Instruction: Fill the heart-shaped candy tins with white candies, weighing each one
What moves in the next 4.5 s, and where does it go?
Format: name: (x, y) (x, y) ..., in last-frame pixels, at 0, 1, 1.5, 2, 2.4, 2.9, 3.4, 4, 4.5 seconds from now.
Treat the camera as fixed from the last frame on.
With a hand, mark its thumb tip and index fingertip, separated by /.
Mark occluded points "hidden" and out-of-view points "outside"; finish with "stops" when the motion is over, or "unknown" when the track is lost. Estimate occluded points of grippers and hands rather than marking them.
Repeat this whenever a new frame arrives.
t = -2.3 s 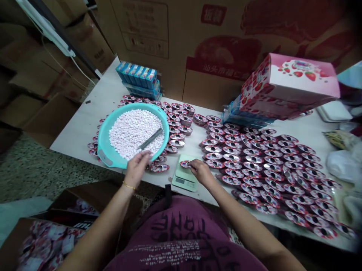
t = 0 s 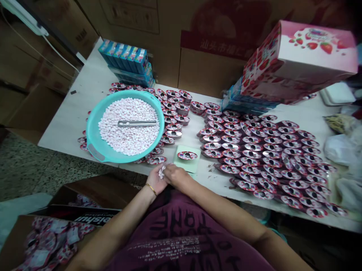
handful of white candies: (162, 172) (151, 172) (154, 172) (155, 188) (159, 182) (152, 179) (157, 180) (153, 188) (158, 176)
left hand: (165, 165)/(168, 163) (150, 167)/(153, 162) (154, 167)/(159, 163) (158, 179)/(161, 179) (160, 175)/(165, 173) (153, 174)/(158, 170) (158, 175)/(165, 170) (158, 182)/(160, 179) (161, 170)/(165, 167)
right hand: (166, 175)/(164, 173) (192, 155)/(189, 154) (191, 156)/(187, 154) (163, 187)/(162, 187) (170, 176)/(168, 174) (197, 161)/(192, 159) (179, 174)/(174, 171) (159, 190)/(160, 192) (180, 161)/(178, 152)

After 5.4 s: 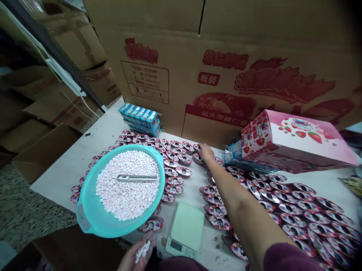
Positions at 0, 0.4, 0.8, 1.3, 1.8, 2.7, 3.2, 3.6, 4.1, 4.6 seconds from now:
pink candy tin: (198, 158) (198, 158) (198, 164) (184, 225) (188, 227) (184, 228) (186, 231) (185, 233) (184, 240) (199, 173)
handful of white candies: (143, 251) (147, 248) (147, 257) (157, 248) outside (140, 270) (141, 265) (137, 266) (147, 263) (142, 256)
left hand: (148, 243)/(147, 230) (152, 240)/(153, 232) (151, 248)/(153, 236) (158, 239)/(166, 234) (139, 263)/(144, 264) (144, 258)/(155, 250) (144, 256)/(155, 247) (142, 257)/(152, 247) (150, 248)/(157, 248) (147, 240)/(148, 247)
right hand: (201, 149)/(200, 144) (201, 160)/(203, 156) (203, 166)/(202, 166) (187, 239)/(185, 232) outside (190, 231)/(186, 227) (199, 234)/(197, 229) (194, 236)/(192, 232) (169, 250)/(167, 239) (201, 182)/(202, 171)

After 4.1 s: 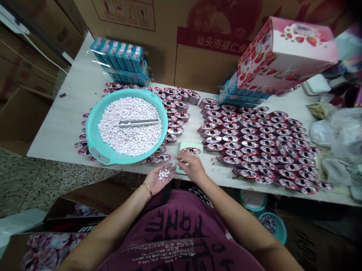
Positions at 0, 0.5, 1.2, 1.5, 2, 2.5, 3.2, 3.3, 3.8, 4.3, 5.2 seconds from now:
pink candy tin: (191, 151) (196, 110) (190, 103) stops
pink candy tin: (209, 102) (209, 102) (205, 99) (197, 123) (192, 151) stops
handful of white candies: (164, 174) (159, 171) (163, 174) (174, 174) (166, 182) (159, 196) (168, 184) (169, 184) (161, 189) (164, 195) (181, 168)
left hand: (164, 166)/(170, 165) (161, 162)/(162, 165) (163, 166)/(165, 168) (174, 167)/(176, 167) (167, 173)/(171, 172) (162, 186)/(165, 184) (170, 176)/(174, 176) (169, 176)/(174, 176) (163, 180)/(166, 182) (165, 186)/(167, 188) (181, 162)/(183, 164)
right hand: (181, 159)/(178, 155) (199, 115)/(200, 106) (206, 98)/(208, 96) (202, 125)/(197, 119) (173, 180)/(168, 172) unknown

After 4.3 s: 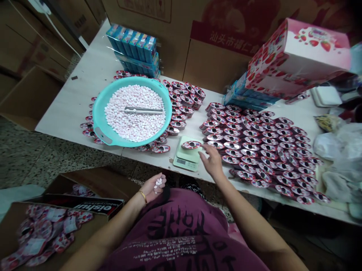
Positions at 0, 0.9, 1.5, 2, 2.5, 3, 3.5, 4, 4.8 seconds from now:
pink candy tin: (192, 145) (192, 144) (192, 144) (190, 146) (204, 108) hidden hidden hidden hidden
pink candy tin: hidden hidden hidden hidden hidden (216, 115) (209, 145) (190, 150) (190, 150)
handful of white candies: (159, 182) (178, 159) (181, 157) (169, 160) (163, 157) (163, 161) (172, 160) (168, 167) (162, 178)
left hand: (161, 174)/(163, 177) (179, 153)/(181, 155) (182, 151)/(185, 151) (169, 155)/(170, 154) (162, 154)/(163, 152) (162, 157)/(162, 155) (172, 156)/(175, 153) (168, 164)/(174, 163) (162, 172)/(167, 171)
right hand: (199, 154)/(198, 147) (178, 168)/(176, 165) (185, 161)/(183, 160) (191, 148)/(189, 139) (207, 112)/(207, 105) (213, 117)/(211, 115) (211, 149)/(210, 151) (172, 174)/(169, 170) (171, 172)/(169, 172)

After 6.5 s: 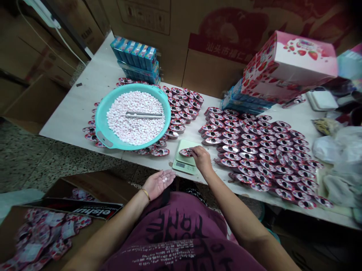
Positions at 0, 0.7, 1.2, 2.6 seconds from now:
pink candy tin: (187, 152) (188, 153) (190, 143) hidden
handful of white candies: (166, 178) (156, 162) hidden hidden
left hand: (164, 172)/(170, 171) (158, 155)/(160, 153) (142, 138)/(134, 129) (140, 132)/(140, 131)
right hand: (192, 152)/(189, 150) (194, 150)/(193, 145) (194, 146)/(193, 138) (216, 143)/(214, 144)

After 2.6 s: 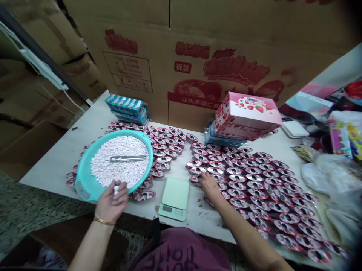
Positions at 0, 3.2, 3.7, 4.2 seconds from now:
pink candy tin: (196, 179) (175, 192) stops
handful of white candies: (116, 190) (236, 235) (199, 217) (177, 231)
left hand: (118, 184)/(116, 185) (236, 227)/(242, 237) (201, 207)/(206, 216) (178, 222)/(185, 221)

